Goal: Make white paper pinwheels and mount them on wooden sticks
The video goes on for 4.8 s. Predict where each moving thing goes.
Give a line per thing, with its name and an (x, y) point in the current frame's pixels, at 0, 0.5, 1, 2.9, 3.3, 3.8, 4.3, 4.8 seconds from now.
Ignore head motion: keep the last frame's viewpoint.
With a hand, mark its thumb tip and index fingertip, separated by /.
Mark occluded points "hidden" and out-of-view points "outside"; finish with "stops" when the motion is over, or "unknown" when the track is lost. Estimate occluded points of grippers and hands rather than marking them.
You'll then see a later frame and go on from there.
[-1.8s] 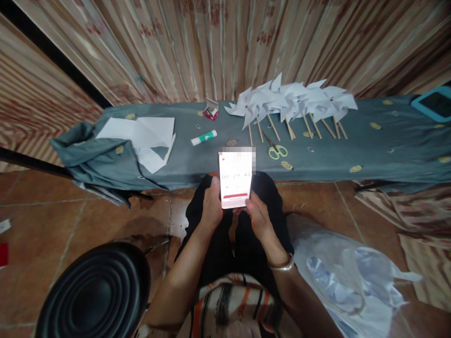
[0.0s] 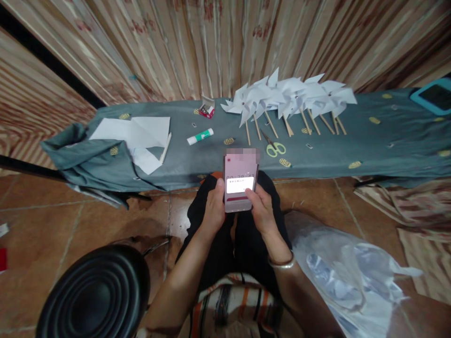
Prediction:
right hand: (246, 189)/(238, 182) (251, 188)/(239, 181) (250, 188)/(238, 182) (244, 190)/(237, 183) (245, 190)/(237, 184) (255, 183)/(249, 171) unknown

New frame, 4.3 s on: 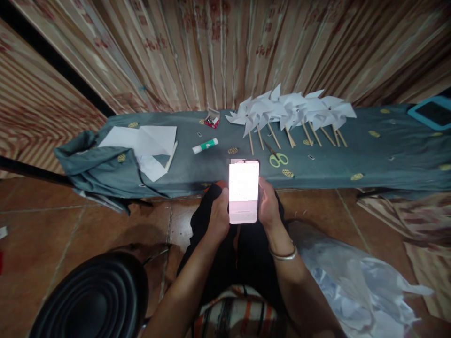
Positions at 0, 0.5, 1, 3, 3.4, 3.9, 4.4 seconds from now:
left hand: (226, 187)/(242, 202) (229, 188)/(243, 201) (230, 186)/(245, 198) (225, 186)/(241, 193) stops

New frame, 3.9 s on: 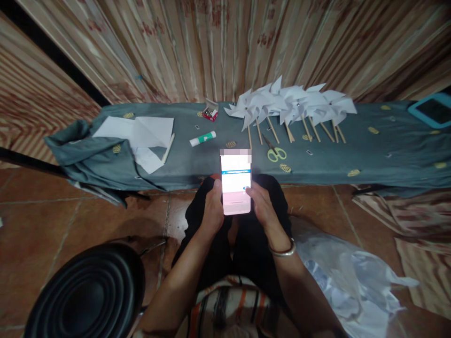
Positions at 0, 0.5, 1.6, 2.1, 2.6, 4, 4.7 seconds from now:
smartphone: (236, 183) (236, 183) (236, 183) (236, 184) (236, 184) (231, 178) (239, 172)
right hand: (245, 187)/(234, 182) (245, 187)/(235, 181) (246, 186)/(235, 180) (246, 187)/(235, 181) (246, 187)/(235, 182) (247, 187)/(232, 197) (245, 185)/(235, 190)

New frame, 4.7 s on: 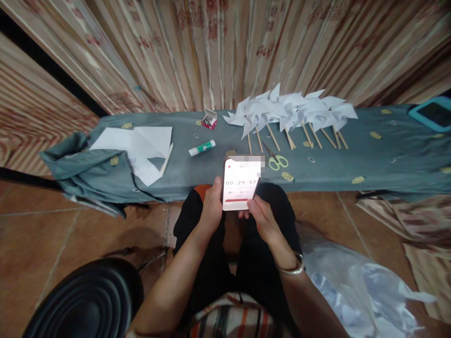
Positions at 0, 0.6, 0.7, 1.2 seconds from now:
left hand: (218, 177)/(236, 187) (213, 179)/(230, 192) stops
right hand: (247, 199)/(236, 203) (240, 200)/(234, 201) stops

